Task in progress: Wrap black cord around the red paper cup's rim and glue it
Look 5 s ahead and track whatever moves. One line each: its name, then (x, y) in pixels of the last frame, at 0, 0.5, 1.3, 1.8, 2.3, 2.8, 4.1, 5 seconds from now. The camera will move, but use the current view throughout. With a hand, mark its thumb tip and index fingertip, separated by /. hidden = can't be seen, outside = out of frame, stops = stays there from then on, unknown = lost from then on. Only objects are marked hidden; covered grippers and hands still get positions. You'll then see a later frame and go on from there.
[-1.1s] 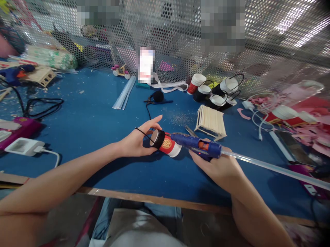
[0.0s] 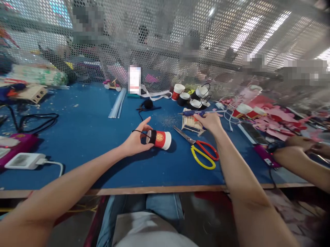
red paper cup: (159, 139) (162, 143) (166, 149) (166, 147) (162, 145) (163, 145) (165, 151) (162, 144)
black cord: (144, 134) (144, 135) (163, 133) (162, 130) (157, 131) (159, 131) (157, 128) (145, 138)
left hand: (153, 144)/(151, 117) (155, 148)/(154, 118) (157, 155)/(161, 126) (157, 155)/(162, 129) (159, 147)/(154, 124) (159, 149)/(156, 125) (160, 153)/(157, 139) (157, 149)/(152, 118)
right hand: (195, 115)/(201, 123) (147, 138)/(147, 139) (162, 129)/(166, 134) (161, 131)/(165, 136) (160, 132)/(164, 136) (161, 132)/(164, 136) (150, 112)/(153, 117) (198, 123)/(198, 123)

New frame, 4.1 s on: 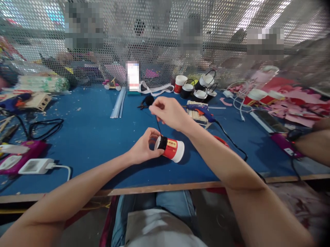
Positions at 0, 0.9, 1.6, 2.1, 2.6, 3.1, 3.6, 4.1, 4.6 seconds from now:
red paper cup: (170, 148) (166, 141) (161, 138) (160, 136) (160, 135) (160, 135) (159, 134) (160, 137) (161, 137)
blue hot glue gun: (201, 110) (201, 109) (194, 107) (189, 132) (187, 138) (185, 141) (185, 141) (189, 136) (189, 133)
black cord: (158, 125) (147, 136) (145, 131) (143, 130) (143, 129) (143, 129) (143, 129) (145, 133) (145, 134)
left hand: (164, 151)/(161, 137) (161, 146)/(153, 115) (156, 142)/(152, 113) (154, 141)/(151, 113) (155, 139)/(151, 113) (155, 140)/(151, 113) (155, 140)/(151, 113) (155, 144)/(154, 114) (154, 145)/(156, 115)
right hand: (149, 109)/(153, 114) (204, 116)/(205, 116) (186, 118)/(188, 118) (183, 138)/(183, 139) (182, 143)/(185, 143) (183, 144)/(185, 146) (183, 145)/(185, 147) (184, 141)/(185, 142) (185, 136)/(185, 141)

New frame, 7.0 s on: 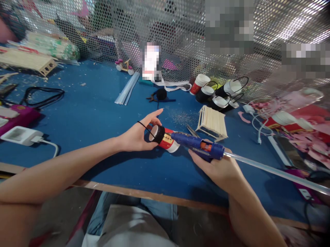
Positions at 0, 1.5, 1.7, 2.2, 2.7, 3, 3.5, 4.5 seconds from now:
red paper cup: (165, 139) (166, 141) (167, 143) (164, 143) (170, 151) stops
blue hot glue gun: (200, 145) (215, 115) (221, 120) stops
black cord: (148, 130) (148, 133) (149, 133) (156, 125) (174, 127) (173, 128) stops
left hand: (156, 144)/(164, 110) (157, 146)/(166, 113) (158, 147)/(166, 113) (158, 147)/(165, 113) (159, 155)/(169, 118) (159, 156)/(171, 120) (157, 155)/(172, 124) (161, 155)/(170, 129)
right hand: (193, 149)/(193, 154) (216, 117)/(220, 125) (206, 115)/(208, 116) (159, 128)/(158, 133) (173, 128)/(180, 136) (173, 129)/(179, 137) (171, 131)/(176, 138) (174, 131)/(180, 138)

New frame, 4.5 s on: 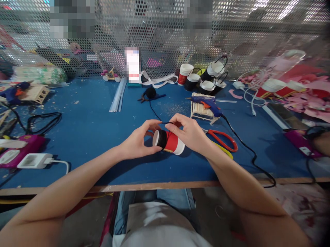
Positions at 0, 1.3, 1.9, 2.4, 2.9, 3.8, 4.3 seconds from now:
red paper cup: (169, 141) (172, 146) (171, 143) (170, 142) (166, 135) (163, 132) (164, 132)
blue hot glue gun: (207, 103) (207, 103) (207, 103) (205, 101) (207, 101) (197, 121) (192, 132)
black cord: (164, 123) (154, 118) (149, 121) (150, 121) (148, 116) stops
left hand: (160, 149)/(163, 123) (162, 154)/(170, 136) (162, 150)/(167, 130) (161, 148)/(167, 127) (157, 142)/(161, 121) (156, 139)/(159, 119) (156, 139)/(159, 119)
right hand: (166, 124)/(173, 129) (150, 118)/(161, 122) (210, 96)/(211, 101) (209, 108)/(213, 103) (196, 114)/(197, 116) unknown

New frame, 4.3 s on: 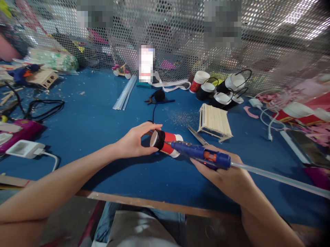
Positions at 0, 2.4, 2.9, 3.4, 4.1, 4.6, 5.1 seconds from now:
red paper cup: (167, 143) (169, 149) (168, 148) (167, 145) stops
blue hot glue gun: (202, 154) hidden hidden (205, 155) (203, 156) (204, 155) (230, 113)
left hand: (157, 149)/(165, 127) (156, 152)/(169, 136) (155, 151)/(168, 133) (155, 150)/(165, 130) (156, 148)/(164, 128) stops

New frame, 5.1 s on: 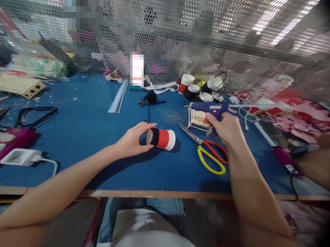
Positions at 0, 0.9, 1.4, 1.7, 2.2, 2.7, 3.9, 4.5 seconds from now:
red paper cup: (161, 139) (159, 143) (162, 143) (166, 147) (168, 150) (167, 151) (167, 147) (171, 147)
blue hot glue gun: (211, 109) (203, 114) stops
black cord: (148, 121) (149, 122) (154, 125) (164, 126) (164, 130) (162, 132) (163, 130) (166, 124)
left hand: (151, 144)/(158, 125) (152, 146)/(159, 120) (154, 149)/(160, 120) (155, 152)/(160, 121) (155, 155)/(164, 128) (158, 154)/(160, 129) (161, 154)/(161, 136) (164, 152)/(165, 138)
right hand: (206, 114)/(207, 120) (152, 132)/(155, 132) (155, 129)/(158, 130) (165, 127)/(170, 129) (165, 131)/(168, 135) (164, 134)/(169, 138) (166, 134)/(169, 138) (168, 126)/(170, 131)

